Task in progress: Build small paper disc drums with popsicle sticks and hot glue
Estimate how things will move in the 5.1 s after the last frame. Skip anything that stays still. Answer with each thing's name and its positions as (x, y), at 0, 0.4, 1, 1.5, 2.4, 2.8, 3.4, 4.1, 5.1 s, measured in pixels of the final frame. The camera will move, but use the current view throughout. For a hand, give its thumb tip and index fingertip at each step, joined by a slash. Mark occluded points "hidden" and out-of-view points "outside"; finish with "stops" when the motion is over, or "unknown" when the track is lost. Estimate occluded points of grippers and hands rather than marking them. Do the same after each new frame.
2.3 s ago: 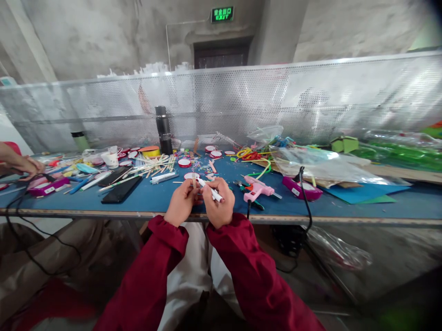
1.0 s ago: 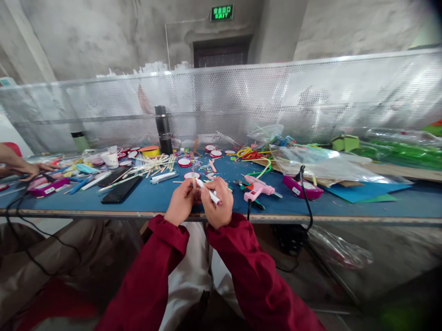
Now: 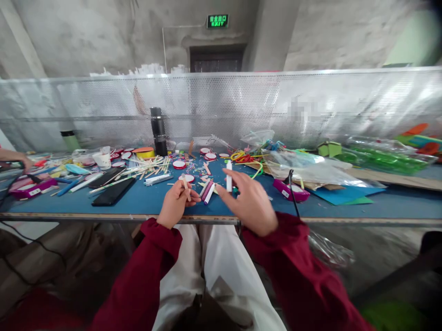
white marker with pink end: (229, 176) (233, 173) (239, 169) stops
white marker with purple end: (209, 192) (209, 192) (209, 192) (208, 192) (206, 192) (205, 198) stops
left hand: (193, 188)/(191, 188) (193, 188)/(190, 187) (192, 188)/(190, 186) (192, 188)/(190, 187) (190, 187)/(193, 192) (194, 190)/(195, 196) (194, 192)/(194, 199) stops
right hand: (218, 184)/(221, 171) (232, 164)/(232, 159) (206, 192)/(207, 195) (208, 194)/(208, 196) (203, 189)/(204, 188) (201, 193)/(199, 192) (198, 192)/(197, 195) stops

